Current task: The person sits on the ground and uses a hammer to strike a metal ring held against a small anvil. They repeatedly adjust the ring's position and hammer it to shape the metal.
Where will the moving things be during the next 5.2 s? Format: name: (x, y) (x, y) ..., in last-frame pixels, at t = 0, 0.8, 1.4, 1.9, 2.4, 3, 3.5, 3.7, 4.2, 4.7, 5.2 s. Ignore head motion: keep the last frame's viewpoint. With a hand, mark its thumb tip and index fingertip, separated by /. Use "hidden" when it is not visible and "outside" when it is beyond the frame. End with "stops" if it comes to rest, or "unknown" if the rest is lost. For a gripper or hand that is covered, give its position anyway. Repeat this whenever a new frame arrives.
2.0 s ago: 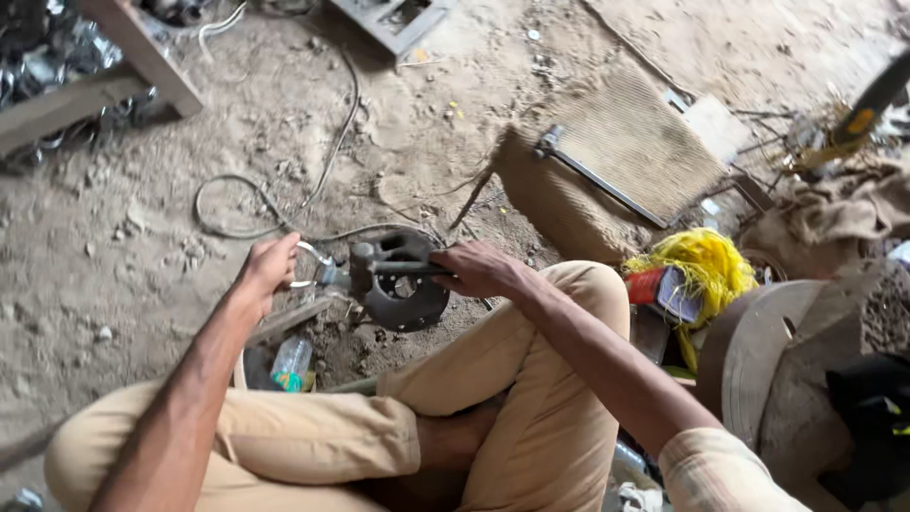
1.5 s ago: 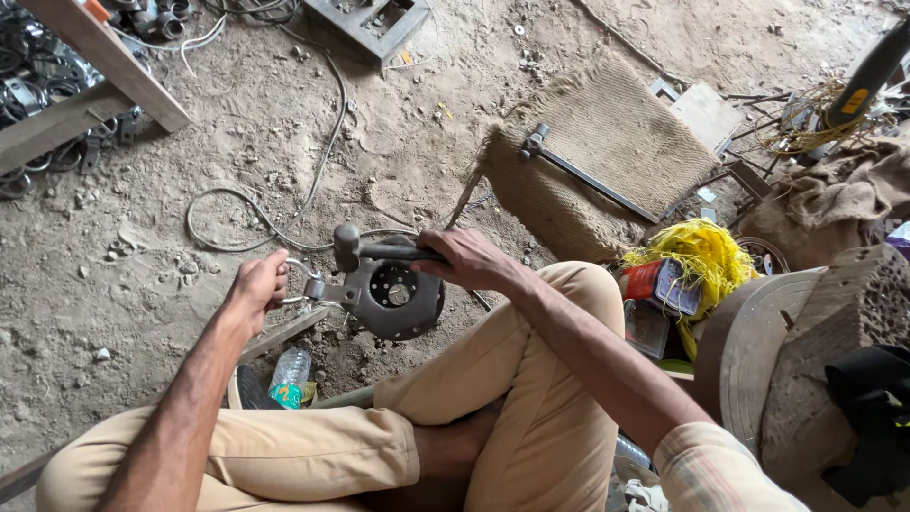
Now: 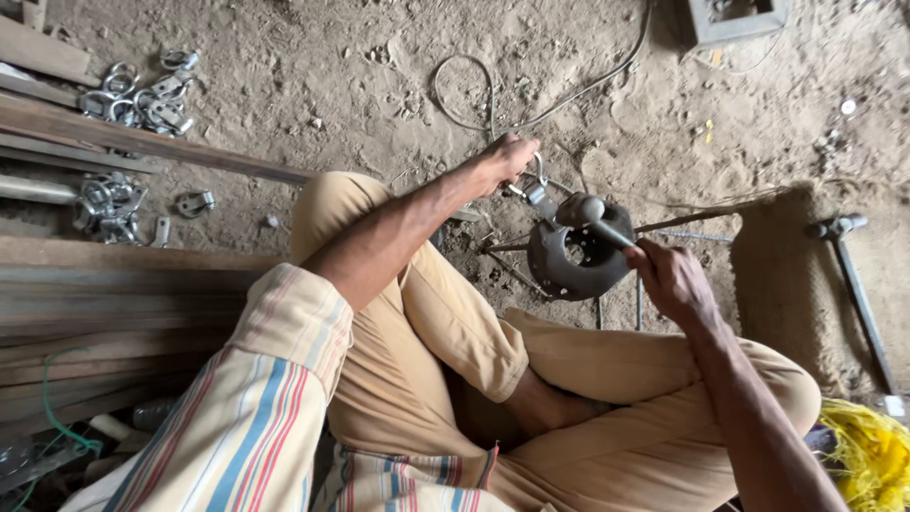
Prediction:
ball-peen hammer with dark handle: (614, 236) (605, 249) (613, 243) (636, 237) (621, 237) (616, 232) (603, 230) (619, 228) (608, 229) (602, 238) (613, 233)
left hand: (531, 146)/(524, 163) (529, 148)/(522, 159) (526, 147)/(525, 159) (526, 147)/(522, 163) (527, 145)/(523, 157) (528, 138)/(525, 154) (529, 136)/(525, 155) (527, 139)/(525, 157) (532, 140)/(530, 156) (532, 127)/(529, 148) (518, 132)/(516, 150)
right hand: (626, 249)/(632, 253) (616, 269)/(626, 256) (626, 256)/(634, 249) (643, 249)/(650, 248) (633, 251)/(643, 246) (630, 247)/(637, 253) (614, 245)/(627, 248) (634, 242)/(633, 241) (621, 244)/(628, 235) (614, 253)/(626, 246) (620, 250)/(631, 246)

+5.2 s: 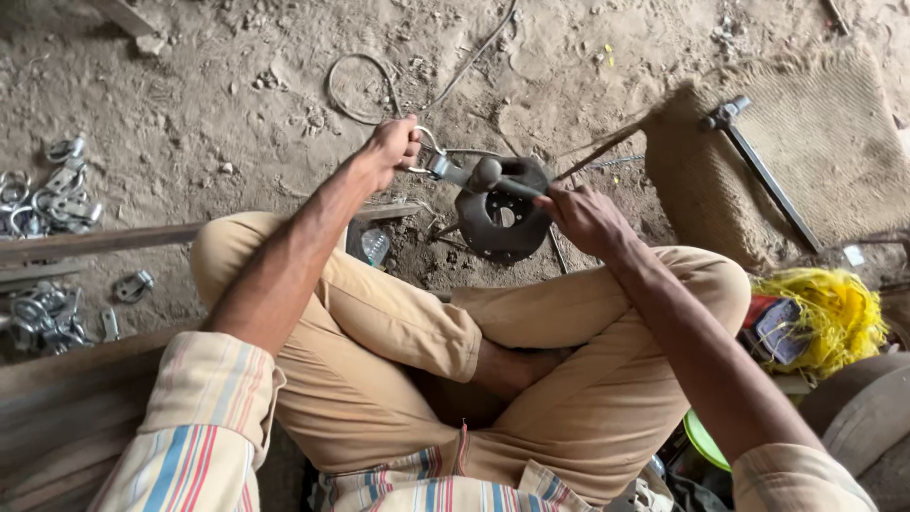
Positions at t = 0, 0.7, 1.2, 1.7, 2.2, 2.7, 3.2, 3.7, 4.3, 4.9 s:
ball-peen hammer with dark handle: (526, 192) (543, 176) (538, 184) (536, 182) (554, 188) (553, 180) (561, 191) stops
shiny metal ring with folded strap: (434, 161) (398, 89) (459, 114) (432, 146) (406, 118) (435, 146) (459, 169) (479, 188) (466, 171) (469, 163)
left hand: (409, 120)/(413, 139) (389, 96)/(386, 90) (438, 107)/(406, 131) (446, 154)/(440, 120) (383, 76)/(374, 65) (457, 113)/(454, 119) (509, 171)/(520, 136) (474, 169)/(470, 168) (467, 150)/(460, 148) (471, 144)/(463, 139)
right hand: (537, 206)/(548, 199) (558, 177)/(576, 194) (548, 185)/(572, 204) (550, 184)/(574, 208) (569, 188)/(588, 208) (570, 179)/(582, 196) (577, 190)/(588, 207) (570, 192)/(589, 212) (563, 202)/(593, 219) (566, 205)/(586, 218)

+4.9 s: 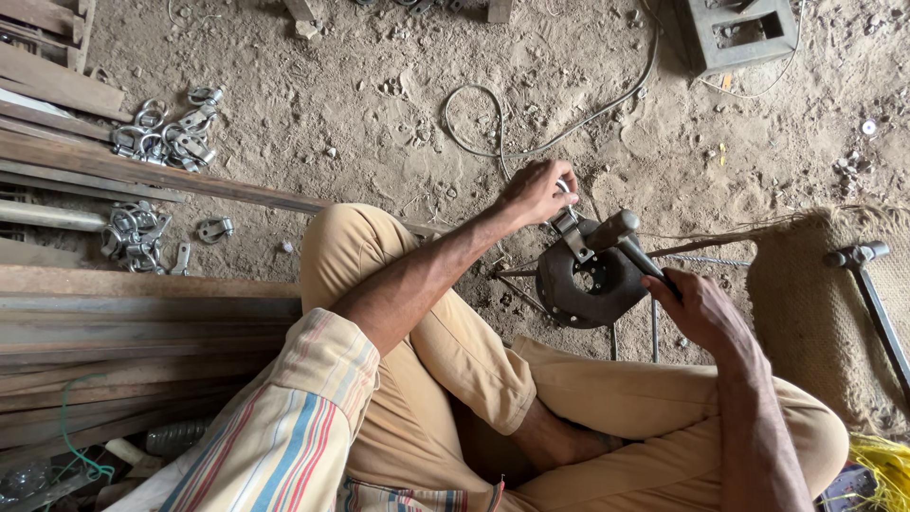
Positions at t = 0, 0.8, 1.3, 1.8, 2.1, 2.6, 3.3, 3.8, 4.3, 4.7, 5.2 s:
ball-peen hammer with dark handle: (647, 266) (641, 266) (639, 268) (654, 264) (635, 267) (619, 274) stops
shiny metal ring with folded strap: (563, 213) (555, 221) (550, 215) (544, 214) (538, 213) (539, 214) (546, 219) stops
left hand: (572, 197)/(565, 190) (562, 186)/(553, 189) (549, 179)/(544, 174) (547, 178)/(542, 168) (548, 179)/(538, 167) (551, 177)/(542, 159) (559, 186)/(545, 181) (560, 195)/(553, 190) stops
right hand: (649, 282)/(664, 300) (645, 273)/(669, 303) (634, 276)/(649, 290) (644, 267)/(651, 278) (626, 276)/(647, 285) (612, 283)/(631, 289) (614, 281)/(636, 290) (614, 281)/(631, 295) (615, 282)/(630, 291) (615, 282)/(634, 293) (615, 282)/(636, 297)

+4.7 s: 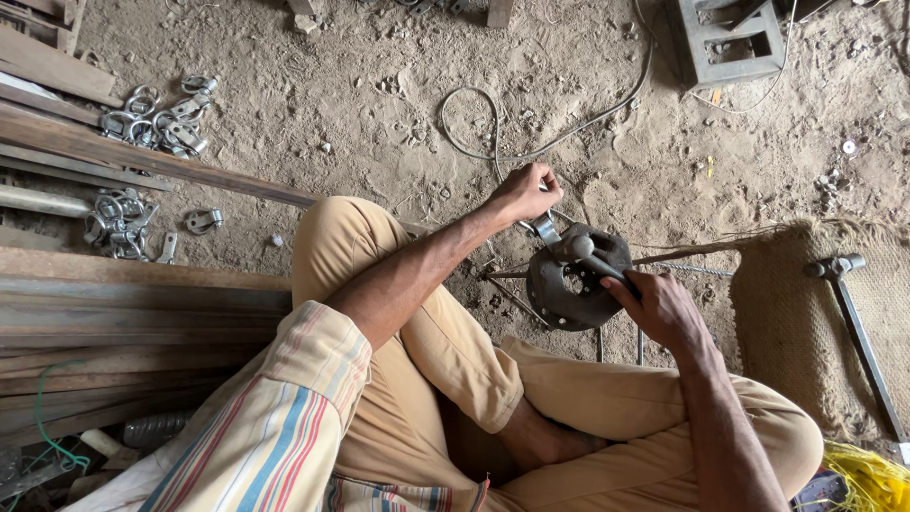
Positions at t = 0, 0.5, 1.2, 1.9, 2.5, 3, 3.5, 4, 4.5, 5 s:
ball-peen hammer with dark handle: (611, 273) (612, 273) (611, 272) (610, 273) (609, 271) (612, 273) (614, 270) (627, 263) (613, 262) (601, 275)
left hand: (556, 199)/(551, 195) (556, 200)/(552, 196) (558, 199)/(552, 196) (556, 200)/(550, 198) (554, 185)/(545, 180) (558, 181)/(547, 173) (552, 178)/(547, 168) (544, 183)/(542, 176) (543, 173)/(542, 174) (551, 178)/(550, 179)
right hand: (607, 284)/(625, 295) (607, 283)/(627, 298) (608, 284)/(625, 298) (608, 284)/(625, 298) (609, 282)/(628, 301) (608, 285)/(628, 294) (614, 279)/(628, 289) (619, 269)/(629, 276) (620, 266)/(630, 287) (606, 274)/(614, 287)

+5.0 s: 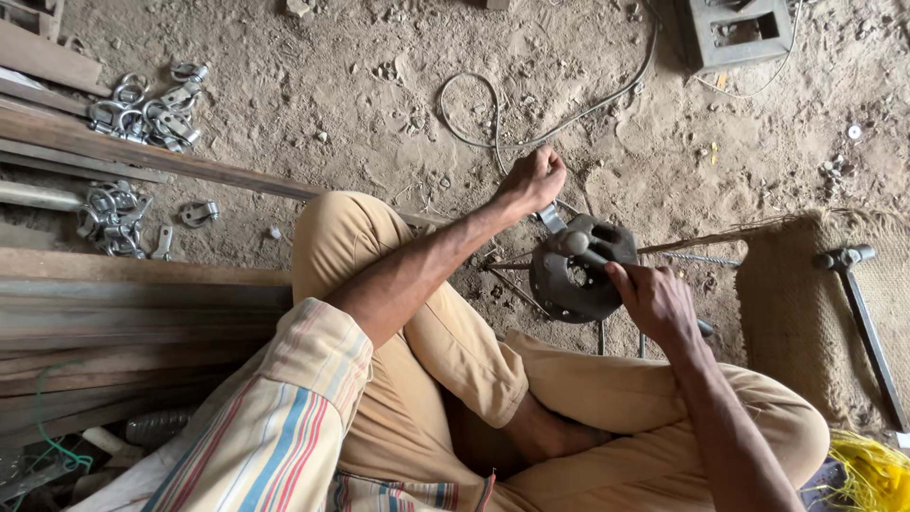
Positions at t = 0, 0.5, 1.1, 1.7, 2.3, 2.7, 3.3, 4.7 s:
left hand: (558, 166)/(556, 167) (559, 170)/(556, 168) (554, 172)/(551, 170) (560, 181)/(553, 175) (558, 184)/(551, 179) (559, 185)/(553, 181) (560, 185)/(553, 179) (549, 165)/(543, 188)
right hand: (613, 266)/(621, 279) (633, 266)/(632, 284) (624, 261)/(628, 282) (619, 267)/(621, 282) (613, 272)/(622, 290) stops

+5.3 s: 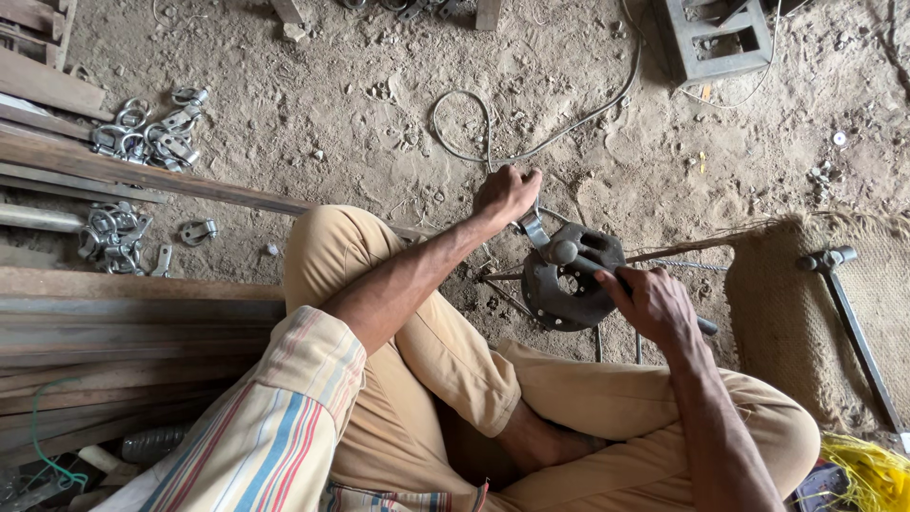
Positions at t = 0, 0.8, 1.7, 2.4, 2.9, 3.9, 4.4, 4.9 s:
left hand: (530, 177)/(520, 199) (524, 173)/(515, 197) (525, 166)/(516, 192) (523, 168)/(518, 191) (531, 171)/(522, 195) (535, 172)/(524, 195) (526, 165)/(513, 197) (518, 158)/(511, 187)
right hand: (602, 276)/(617, 294) (598, 265)/(620, 281) (581, 282)/(597, 289) (583, 279)/(599, 288) (604, 266)/(607, 279) (600, 272)/(605, 280) (592, 268)/(607, 284) (583, 269)/(596, 286)

